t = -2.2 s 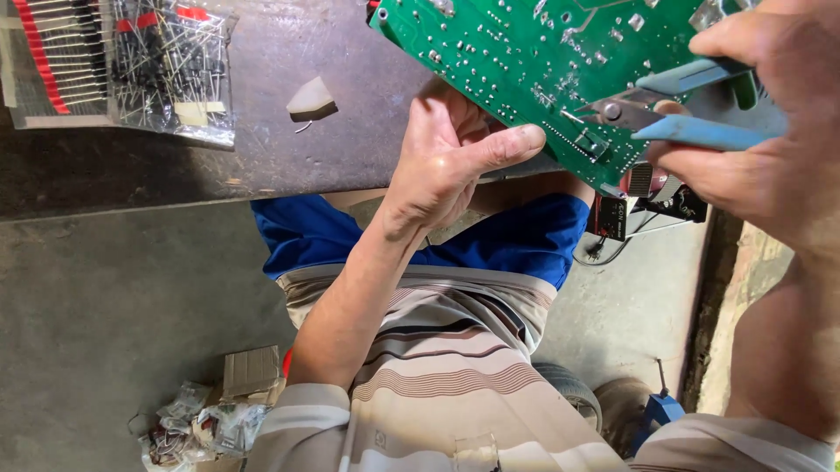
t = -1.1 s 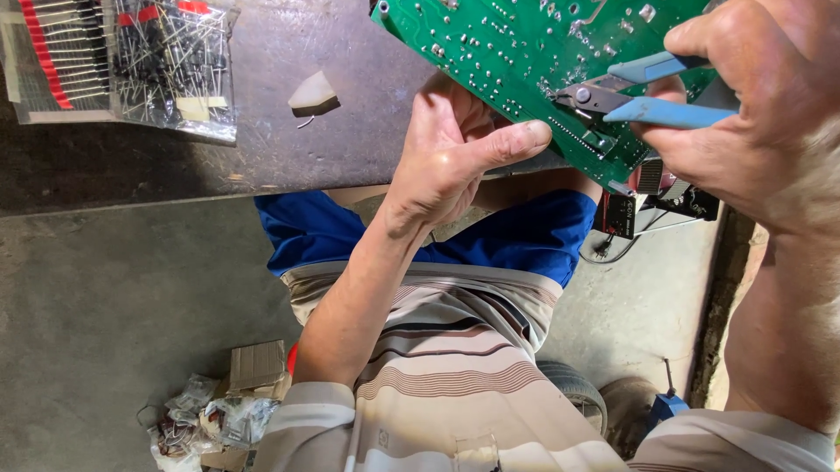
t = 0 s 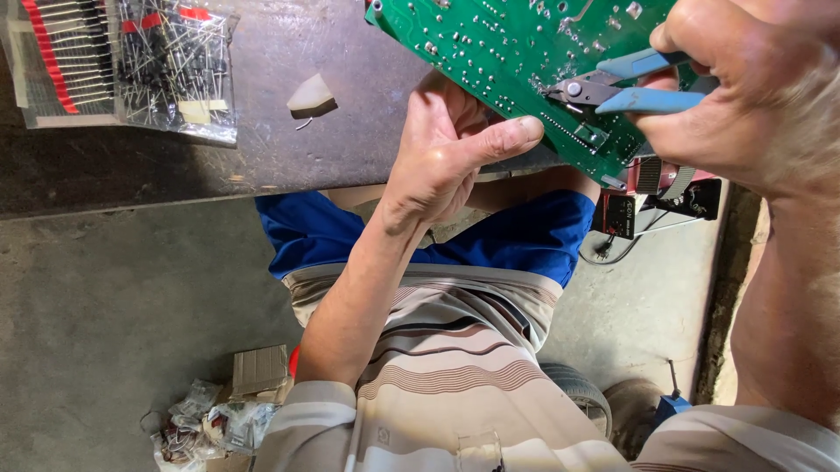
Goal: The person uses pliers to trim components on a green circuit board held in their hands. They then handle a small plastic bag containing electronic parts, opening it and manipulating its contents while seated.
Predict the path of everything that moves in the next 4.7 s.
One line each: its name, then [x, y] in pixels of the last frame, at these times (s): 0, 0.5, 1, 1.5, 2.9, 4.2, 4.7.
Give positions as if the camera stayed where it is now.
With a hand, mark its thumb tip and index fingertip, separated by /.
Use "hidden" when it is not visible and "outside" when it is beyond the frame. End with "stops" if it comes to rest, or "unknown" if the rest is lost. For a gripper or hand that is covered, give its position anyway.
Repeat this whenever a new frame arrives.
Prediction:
blue-handled cutting pliers: [622, 87] [621, 86] [621, 85] [647, 71] [636, 94] stops
right hand: [640, 88]/[679, 60] [637, 87]/[682, 68] [625, 81]/[691, 75] [680, 70]/[692, 17] [669, 75]/[682, 30] [673, 84]/[691, 67] [682, 85]/[689, 68]

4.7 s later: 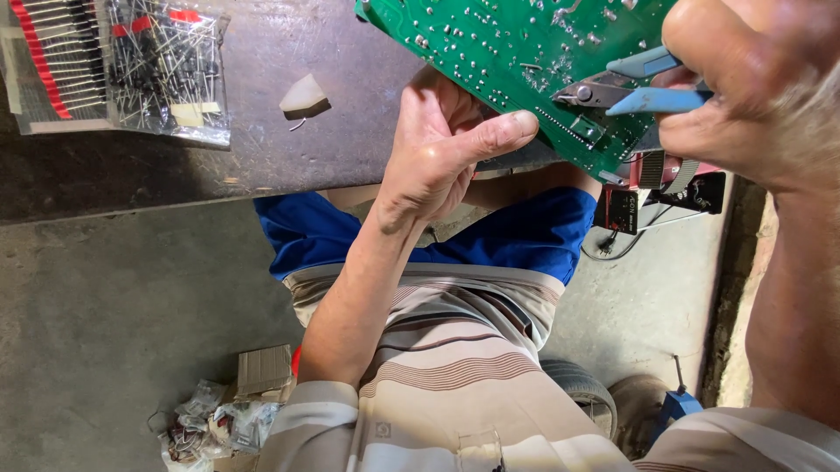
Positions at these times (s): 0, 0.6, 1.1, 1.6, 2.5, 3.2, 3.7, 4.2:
green circuit board: [554, 37] [555, 32] [558, 17] outside outside outside outside outside
blue-handled cutting pliers: [630, 89] [630, 86] [676, 67] [747, 75] [764, 34] stops
left hand: [526, 127]/[519, 68] [528, 127]/[520, 72] [531, 128]/[523, 72] [514, 122]/[505, 71] [499, 132]/[487, 97] [511, 132]/[505, 56] [524, 132]/[517, 62] [518, 132]/[515, 63]
right hand: [682, 79]/[689, 62] [686, 73]/[701, 65] [693, 85]/[722, 35] [756, 105]/[780, 71] [747, 13]/outside [719, 84]/[704, 62] [600, 66]/[612, 65] [526, 65]/[514, 65]

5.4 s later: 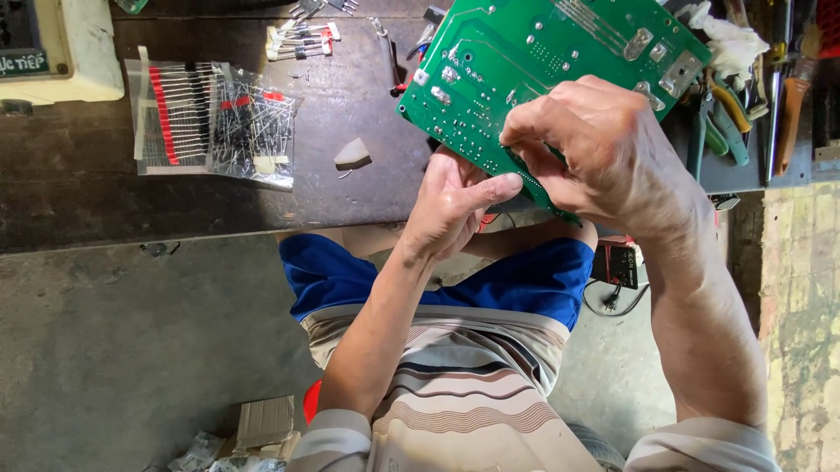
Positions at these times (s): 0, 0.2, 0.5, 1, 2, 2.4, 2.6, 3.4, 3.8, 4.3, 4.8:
green circuit board: [551, 66] [551, 70] [552, 65] [552, 69] [526, 89] [525, 96] [549, 104] [583, 95] [546, 105] [544, 97] [545, 94]
left hand: [518, 180]/[513, 124] [518, 180]/[509, 145] [516, 186]/[510, 136] [520, 195]/[511, 141] [512, 177]/[512, 132] [515, 178]/[503, 152] [524, 180]/[515, 169] [520, 173]/[507, 135] [520, 185]/[511, 131] [517, 180]/[516, 130] [503, 186]/[505, 124]
right hand: [530, 131]/[515, 141] [523, 135]/[513, 144] [507, 122]/[511, 151] [522, 113]/[509, 150] [655, 154]/[653, 138] [687, 141]/[671, 131] [632, 146]/[651, 145] [348, 174]/[328, 175] [318, 182]/[320, 202] [341, 202]/[338, 216] [343, 239]/[346, 238]

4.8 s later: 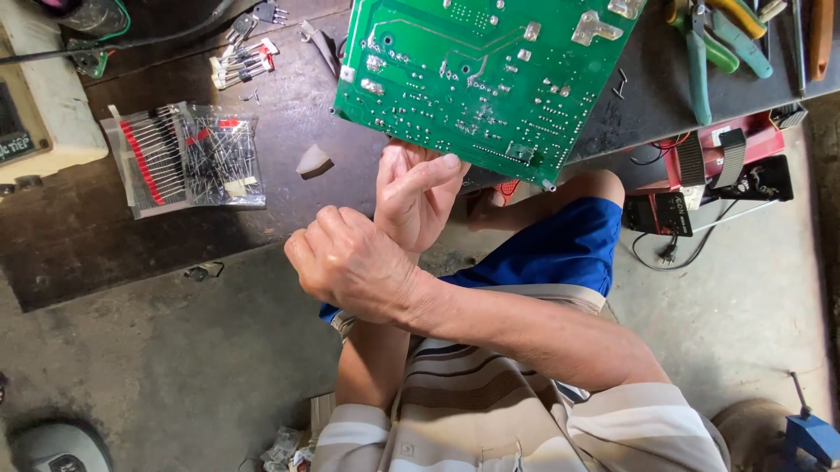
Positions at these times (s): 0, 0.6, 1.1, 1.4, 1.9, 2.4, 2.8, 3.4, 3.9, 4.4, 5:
green circuit board: [483, 55] [478, 54] [470, 62] [469, 66] [449, 68] [453, 73] [457, 77] [455, 85] stops
left hand: [449, 164]/[437, 99] [444, 160]/[440, 110] [457, 153]/[444, 129] [460, 155]/[446, 116] [437, 157]/[417, 155] [425, 152]/[408, 175] [416, 153]/[409, 160] [404, 220]/[393, 197] [483, 262]/[483, 251] [505, 266]/[505, 251] [466, 288]/[461, 265]
right hand: [309, 245]/[313, 244] [303, 224]/[306, 233] [565, 143]/[562, 148] [657, 87]/[661, 68] [654, 92]/[667, 52] [617, 81]/[624, 70] [624, 79]/[624, 79] [616, 109]/[620, 94] [593, 161]/[608, 128] [611, 143]/[601, 160] [479, 281]/[481, 283]

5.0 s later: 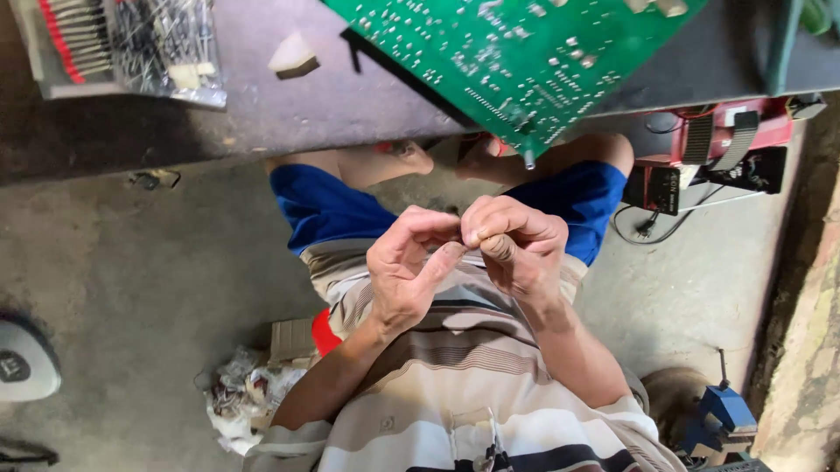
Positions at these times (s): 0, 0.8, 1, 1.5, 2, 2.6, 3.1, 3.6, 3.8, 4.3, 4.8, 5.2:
left hand: [460, 242]/[459, 216] [392, 256]/[390, 236] [393, 261]/[398, 250] [398, 263]/[401, 262] [376, 236]/[380, 246] [350, 215]/[363, 221] [242, 102]/[287, 88] [231, 21]/[258, 46] [231, 19]/[262, 38] [230, 15]/[263, 28] [242, 30]/[277, 26] [245, 33]/[272, 40]
right hand: [479, 238]/[479, 239] [399, 249]/[405, 264] [407, 267]/[411, 274] [408, 274]/[411, 273] [402, 256]/[397, 257] [365, 218]/[362, 198] [275, 97]/[251, 72] [263, 34]/outside [256, 29]/outside [257, 29]/[247, 2] [255, 29]/[241, 3] [252, 29]/[240, 7]

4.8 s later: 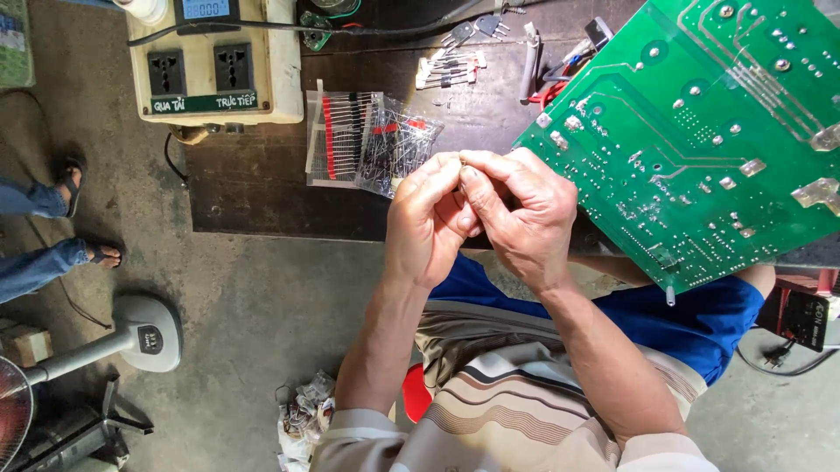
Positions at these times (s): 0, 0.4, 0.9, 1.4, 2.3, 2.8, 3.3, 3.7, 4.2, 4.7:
left hand: [453, 166]/[476, 164] [453, 167]/[470, 172] [460, 177]/[471, 187] [408, 186]/[412, 174] [449, 228]/[449, 202] [444, 241]/[455, 239] [449, 230]/[452, 229] [421, 218]/[431, 208] [420, 219]/[422, 200] [473, 259]/[450, 190]
right hand: [469, 173]/[467, 158] [467, 174]/[465, 161] [476, 173]/[469, 176] [505, 171]/[492, 179] [501, 180]/[488, 184] [495, 184]/[483, 183] [482, 189]/[473, 187] [450, 220]/[450, 219] [450, 219]/[441, 208] [474, 239]/[471, 226]

